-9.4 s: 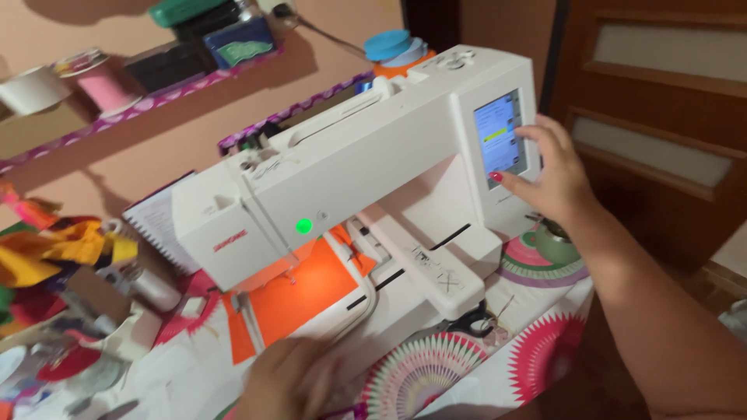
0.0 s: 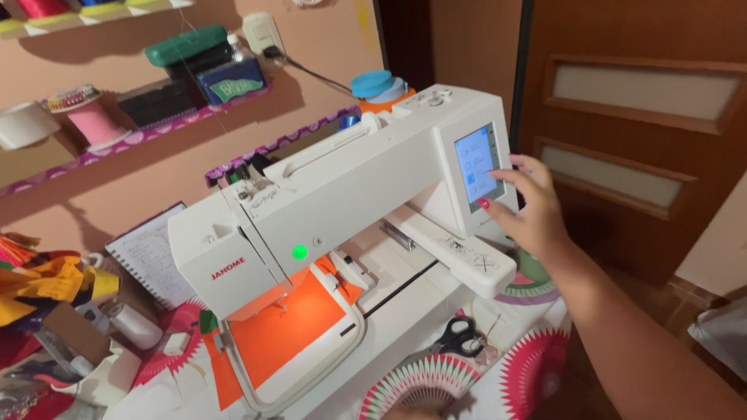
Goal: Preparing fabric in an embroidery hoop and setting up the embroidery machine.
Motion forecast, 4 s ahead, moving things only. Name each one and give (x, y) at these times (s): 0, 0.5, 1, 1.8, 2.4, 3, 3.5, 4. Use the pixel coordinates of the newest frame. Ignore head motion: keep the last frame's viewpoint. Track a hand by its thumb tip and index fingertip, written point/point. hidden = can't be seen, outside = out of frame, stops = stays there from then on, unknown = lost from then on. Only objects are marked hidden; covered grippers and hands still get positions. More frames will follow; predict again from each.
right hand: (484, 203)/(493, 175) (490, 199)/(500, 169) (491, 204)/(497, 181) (437, 277)/(426, 268) (471, 208)/(485, 166) (473, 205)/(485, 167) (440, 242)/(430, 218) (417, 291)/(401, 270)

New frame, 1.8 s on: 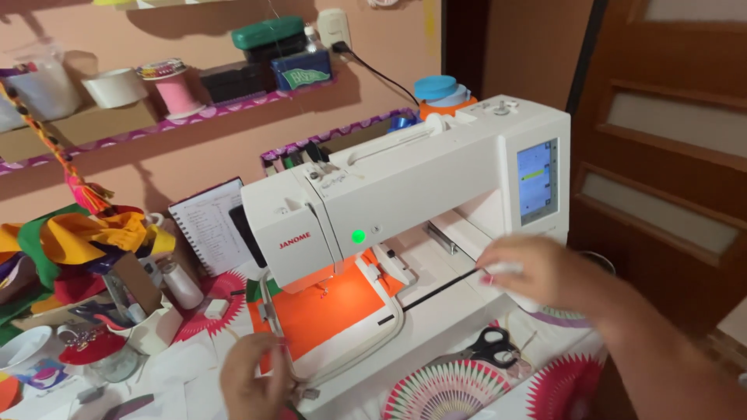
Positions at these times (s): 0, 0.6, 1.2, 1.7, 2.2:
left hand: (278, 347)/(286, 346) (272, 340)/(254, 318) (275, 342)/(255, 316) (273, 343)/(255, 313) (285, 346)/(264, 312)
right hand: (492, 280)/(481, 271) (531, 220)/(551, 181) (531, 218)/(549, 182) (499, 247)/(491, 223) (466, 293)/(450, 270)

